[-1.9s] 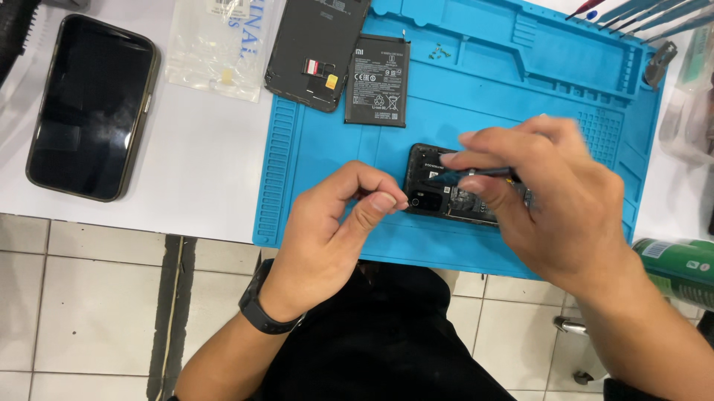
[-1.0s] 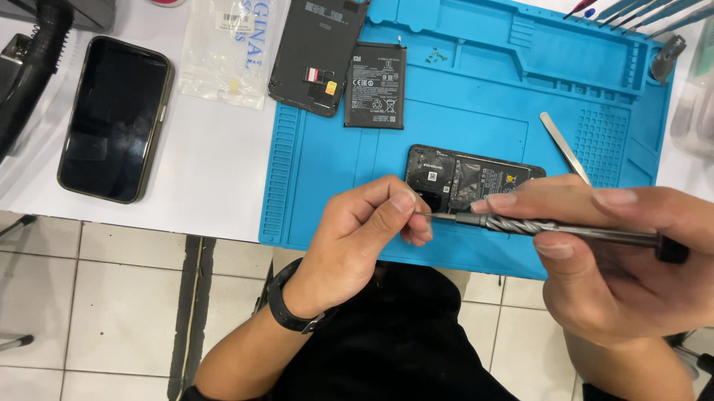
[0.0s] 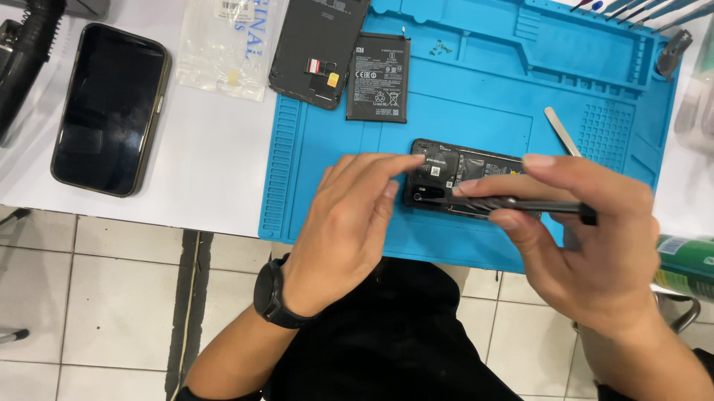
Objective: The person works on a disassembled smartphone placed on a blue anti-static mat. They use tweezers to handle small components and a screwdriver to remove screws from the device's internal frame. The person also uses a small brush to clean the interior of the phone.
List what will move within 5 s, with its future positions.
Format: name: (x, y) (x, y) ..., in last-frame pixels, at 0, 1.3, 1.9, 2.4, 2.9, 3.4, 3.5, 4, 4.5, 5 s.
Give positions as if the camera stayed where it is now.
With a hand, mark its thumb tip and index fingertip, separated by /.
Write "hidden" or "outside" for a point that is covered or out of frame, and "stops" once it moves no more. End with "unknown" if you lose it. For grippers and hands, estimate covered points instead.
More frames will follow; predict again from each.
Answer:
metal precision screwdriver with black cap: (515, 205) (455, 192) (484, 189) (523, 44) (553, 72) (562, 162) (566, 167) (574, 178) (588, 195) (587, 201)
left hand: (391, 188)/(418, 161) (389, 207)/(414, 181) (393, 203)/(418, 171) (397, 202)/(414, 171) (402, 191)/(402, 152) (454, 173)/(445, 153) (455, 175)/(448, 169) (453, 184)/(450, 181) (454, 193)/(456, 190) (453, 191)/(451, 188)
right hand: (501, 214)/(530, 164) (443, 198)/(458, 180) (463, 196)/(467, 163) (530, 30)/(557, 13) (570, 49)/(605, 45) (595, 155)/(629, 136) (598, 163)/(630, 146) (608, 175)/(635, 153) (627, 196)/(652, 164) (606, 220)/(652, 183)

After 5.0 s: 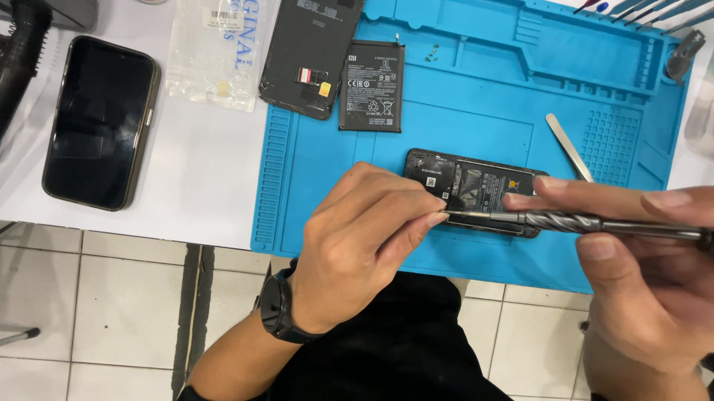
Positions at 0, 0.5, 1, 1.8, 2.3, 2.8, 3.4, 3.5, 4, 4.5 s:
metal precision screwdriver with black cap: (580, 224) (581, 221) (589, 240) (593, 251) (560, 173) (537, 165) (517, 149) stops
left hand: (438, 213)/(436, 209) (439, 217)/(439, 214) (448, 231)/(444, 224) (452, 237)/(449, 228) (420, 204)/(421, 204) (423, 205)/(419, 207) stops
right hand: (600, 244)/(648, 208) (579, 237)/(637, 199) (609, 245)/(653, 213) (612, 258)/(667, 226) (577, 160)/(618, 158) (549, 154)/(587, 148) (518, 141)/(554, 128) (518, 141)/(554, 128) (521, 142)/(555, 129) (518, 144)/(553, 134)

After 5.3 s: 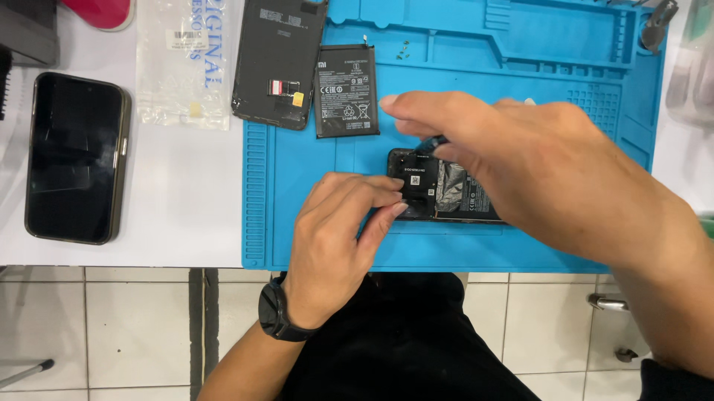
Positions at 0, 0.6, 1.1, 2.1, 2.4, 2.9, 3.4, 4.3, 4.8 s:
metal precision screwdriver with black cap: (435, 143) (449, 131) (453, 134) (488, 204) (481, 203) (471, 182) (497, 164) (445, 151) (445, 155)
left hand: (401, 203)/(397, 205) (405, 211)/(393, 218) (402, 211)/(390, 215) (398, 210)/(384, 215) (398, 210)/(383, 214) (395, 209)/(381, 216) (392, 205)/(389, 202) (408, 221)/(374, 227) (409, 219)/(374, 228)
right hand: (475, 149)/(404, 113) (431, 147)/(416, 98) (435, 153)/(427, 91) (468, 208)/(509, 164) (467, 216)/(501, 166) (467, 183)/(503, 145) (502, 152)/(542, 134) (434, 167)/(418, 101) (426, 155)/(430, 127)

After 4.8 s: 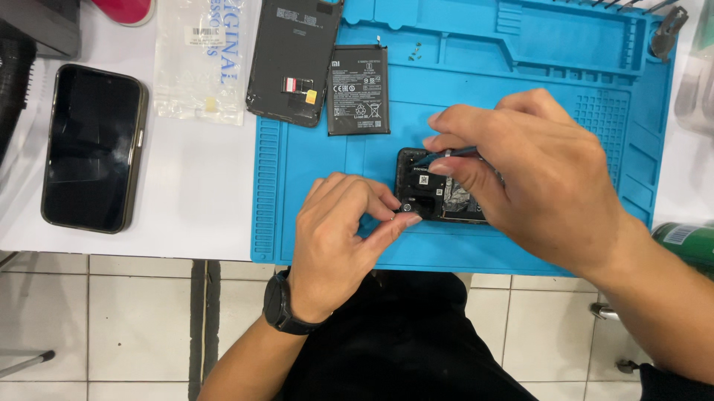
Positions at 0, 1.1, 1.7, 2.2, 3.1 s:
metal precision screwdriver with black cap: (455, 154) (470, 219) (463, 218) (467, 154) (447, 135)
left hand: (417, 216)/(382, 224) (402, 214)/(382, 226) (400, 209)/(381, 221) (407, 205)/(395, 177) (411, 205)/(398, 174)
right hand: (436, 154)/(441, 125) (456, 226)/(440, 208) (457, 228)/(450, 181) (456, 156)/(469, 120) (436, 155)/(429, 96)

